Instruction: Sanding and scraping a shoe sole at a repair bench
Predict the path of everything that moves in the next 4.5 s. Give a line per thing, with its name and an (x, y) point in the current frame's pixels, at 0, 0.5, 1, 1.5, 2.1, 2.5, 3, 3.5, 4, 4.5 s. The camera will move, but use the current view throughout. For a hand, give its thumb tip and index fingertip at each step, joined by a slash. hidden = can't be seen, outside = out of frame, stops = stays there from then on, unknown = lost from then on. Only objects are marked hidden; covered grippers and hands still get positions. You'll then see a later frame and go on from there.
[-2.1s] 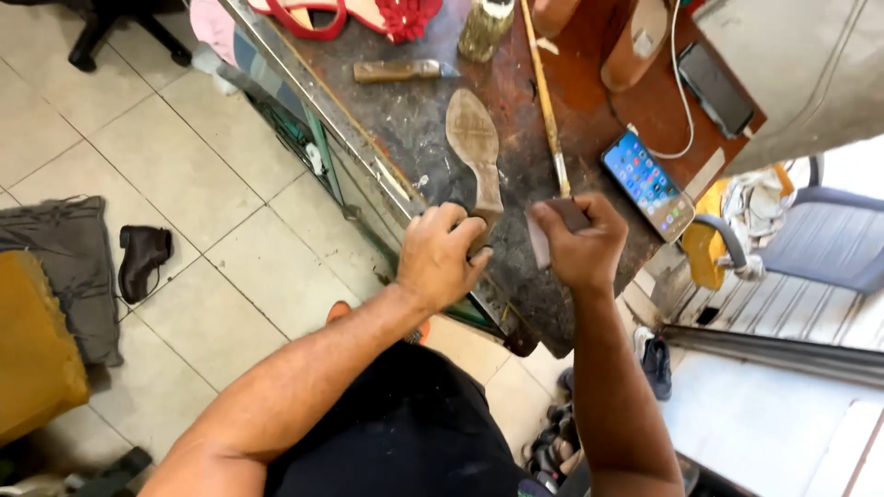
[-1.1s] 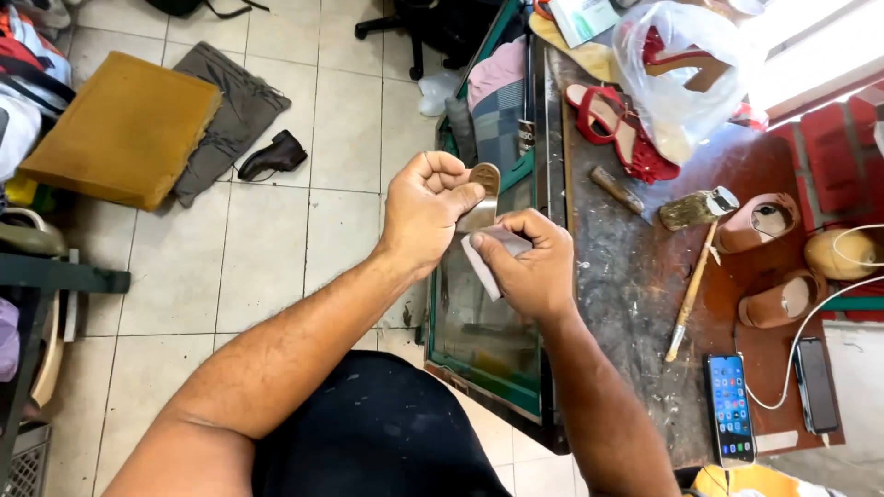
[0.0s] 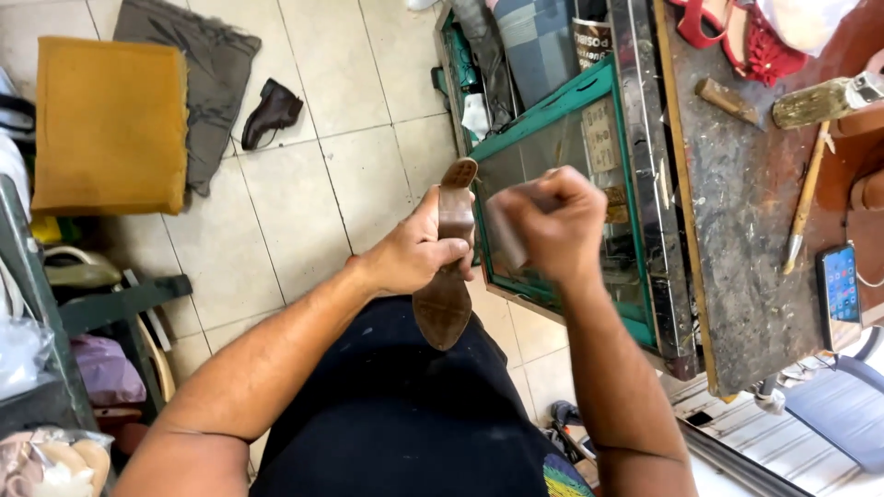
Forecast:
brown shoe sole: (450, 262) (485, 254) (573, 211) (743, 197) stops
folded sandpaper: (514, 224) (548, 200) (689, 302) (773, 425) (775, 276) (757, 263) (752, 256) (747, 252) (746, 256) (754, 271)
left hand: (470, 247)/(473, 218) (514, 253)/(505, 207) (592, 222)/(612, 205) (774, 253)/(752, 255) (749, 281)/(756, 242) (744, 285)/(756, 238) (739, 297)/(747, 229) stops
right hand: (503, 197)/(533, 206) (541, 175)/(562, 185) (680, 279)/(703, 296) (770, 403)/(785, 426) (768, 260)/(785, 264) (752, 245)/(766, 250) (747, 245)/(763, 253) (752, 249)/(757, 252) (736, 252)/(753, 258) (749, 254)/(772, 263)

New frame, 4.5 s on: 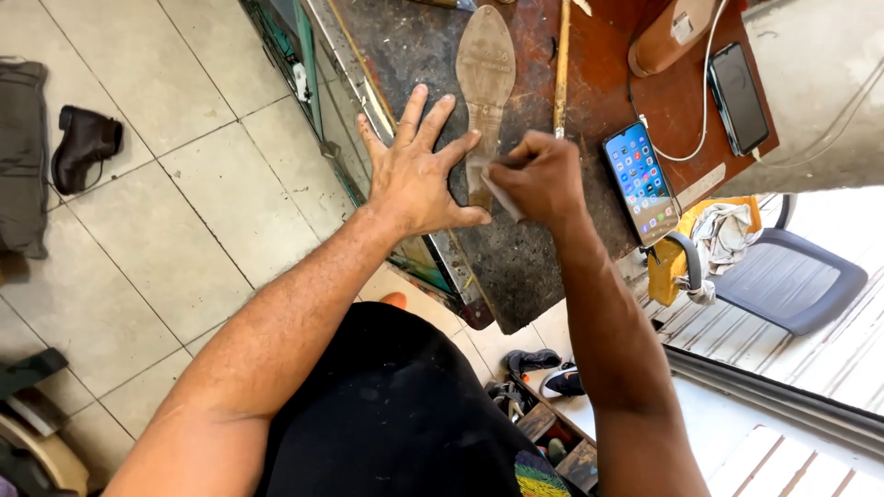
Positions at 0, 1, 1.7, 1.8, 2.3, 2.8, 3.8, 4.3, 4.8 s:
brown shoe sole: (485, 108) (485, 108) (485, 108) (485, 108) (485, 108) (485, 108) (485, 108) (487, 106) (399, 163)
folded sandpaper: (501, 188) (512, 227) (500, 222) (500, 229) (498, 229) (487, 224) (480, 225) (553, 301) (545, 257)
left hand: (487, 224)/(476, 135) (481, 234)/(479, 136) (483, 233)/(481, 135) (483, 233)/(479, 134) (483, 232)/(476, 135) (474, 195)/(476, 144) (479, 184)/(469, 150) (464, 194)/(490, 204) (495, 206)/(494, 198)
right hand: (493, 169)/(513, 173) (500, 200)/(516, 210) (497, 198)/(519, 217) (495, 207)/(518, 229) (490, 207)/(514, 227) (471, 197)/(491, 216) (475, 203)/(488, 219) (539, 279)/(566, 298) (537, 234)/(557, 233)

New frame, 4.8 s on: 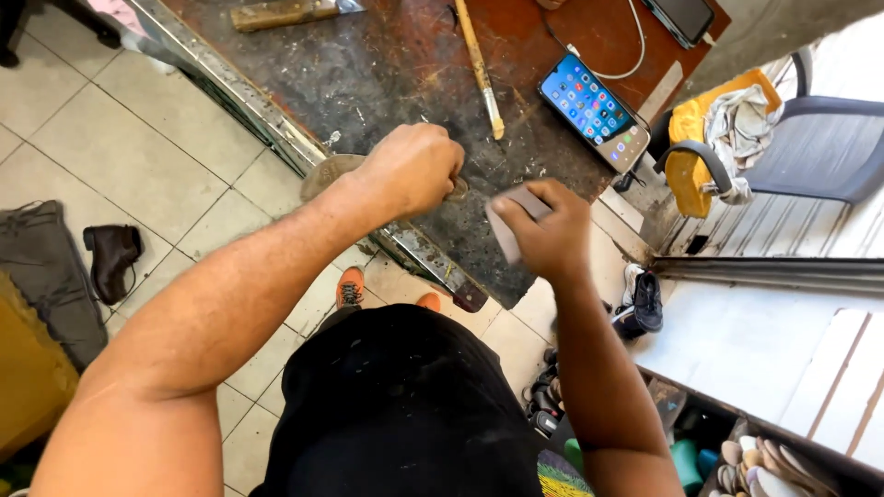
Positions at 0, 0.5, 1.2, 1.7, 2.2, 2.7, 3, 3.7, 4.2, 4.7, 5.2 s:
brown shoe sole: (352, 179) (352, 176) (343, 173) (339, 175) (334, 172) (422, 152) (355, 197) (355, 202) (355, 202) (363, 192) (373, 185)
folded sandpaper: (512, 221) (473, 199) (466, 200) (452, 177) (441, 165) (441, 153) (435, 154) (416, 128) (406, 123) (468, 165) (430, 119)
left hand: (451, 188)/(447, 180) (432, 190)/(433, 168) (431, 185)/(430, 161) (416, 195)/(417, 161) (420, 184)/(408, 169) (406, 181)/(418, 161) (395, 172)/(409, 150) (404, 172)/(403, 153) (402, 165)/(389, 154) (416, 125)/(420, 118) (392, 158)/(430, 104)
right hand: (496, 201)/(516, 193) (467, 181)/(480, 187) (468, 180)/(479, 189) (449, 167)/(459, 171) (439, 155)/(454, 168) (437, 139)/(446, 147) (442, 128)/(452, 140) (420, 119)/(430, 141) (412, 110)/(426, 138) (455, 167)/(467, 140) (418, 116)/(436, 100)

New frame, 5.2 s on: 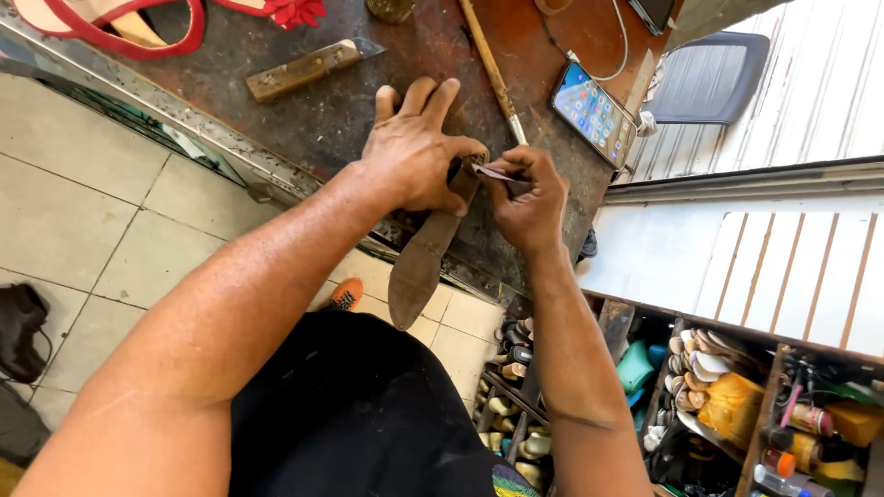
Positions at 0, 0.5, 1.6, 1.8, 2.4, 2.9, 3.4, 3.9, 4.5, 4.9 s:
brown shoe sole: (434, 237) (428, 234) (428, 234) (428, 234) (428, 234) (428, 234) (428, 234) (429, 232) (475, 260) (495, 231)
folded sandpaper: (499, 175) (482, 164) (485, 162) (483, 160) (474, 161) (482, 186) (478, 194) (477, 251) (578, 239) (561, 271)
left hand: (464, 217)/(483, 153) (456, 211)/(466, 162) (458, 214)/(468, 150) (457, 214)/(466, 150) (452, 211)/(470, 151) (446, 216)/(472, 149) (442, 236)/(481, 145) (445, 232)/(489, 146) (497, 275)/(520, 222) (507, 274)/(524, 219)
right hand: (482, 171)/(505, 159) (473, 157)/(474, 158) (482, 161)/(494, 158) (482, 157)/(493, 158) (472, 161)/(481, 158) (488, 181)/(490, 178) (482, 193)/(491, 196) (483, 254)/(489, 247) (559, 220)/(577, 232) (551, 255)/(568, 260)

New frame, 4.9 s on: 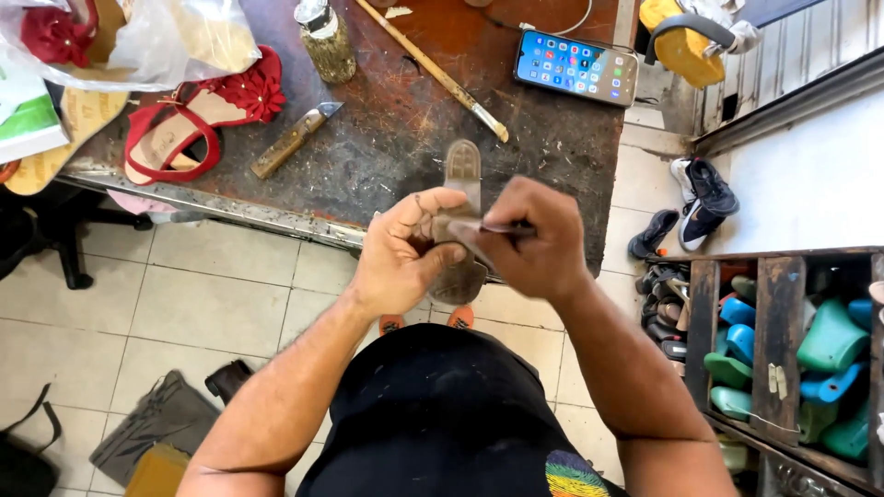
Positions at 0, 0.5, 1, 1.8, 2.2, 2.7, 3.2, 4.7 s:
brown shoe sole: (460, 221) (446, 233) (451, 235) (442, 210) (403, 226) (420, 236) (422, 239) (448, 218)
folded sandpaper: (483, 235) (479, 233) (483, 220) (464, 255) (449, 293) (484, 247) (457, 276) (472, 229)
left hand: (466, 255)/(463, 200) (451, 257)/(448, 207) (432, 259)/(441, 202) (406, 214)/(434, 185) (428, 244)/(425, 222) (440, 272)/(421, 227) (436, 275)/(424, 221) (449, 301)/(437, 206)
right hand: (468, 223)/(487, 223) (465, 215)/(489, 214) (476, 206)/(481, 215) (448, 251)/(458, 243) (435, 286)/(439, 288) (472, 222)/(491, 233) (459, 263)/(463, 278) (468, 219)/(480, 227)

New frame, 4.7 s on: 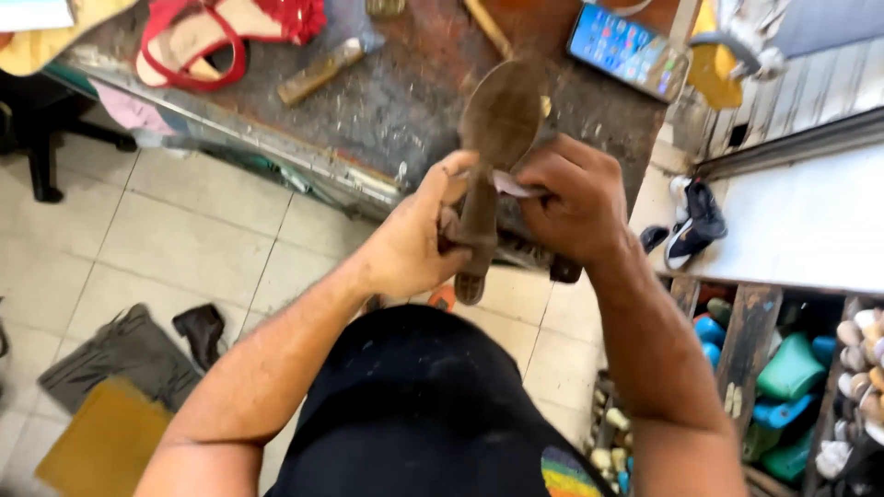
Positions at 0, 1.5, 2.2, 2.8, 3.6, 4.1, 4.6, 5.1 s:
brown shoe sole: (486, 173) (455, 119) stops
folded sandpaper: (515, 185) (473, 157) (477, 181) (493, 130) (471, 73) (472, 78) (457, 85) (451, 98)
left hand: (470, 259)/(478, 157) (467, 197)/(459, 105) (460, 199)/(453, 104) (455, 208)/(449, 111) (470, 180)/(444, 138) (471, 176)/(453, 125) (474, 174)/(454, 126) (481, 175)/(457, 145)
right hand: (514, 173)/(523, 185) (464, 140)/(464, 146) (471, 160)/(474, 167) (492, 111)/(496, 118) (463, 48)/(472, 45) (472, 50)/(473, 49) (449, 62)/(452, 60) (440, 94)/(452, 90)

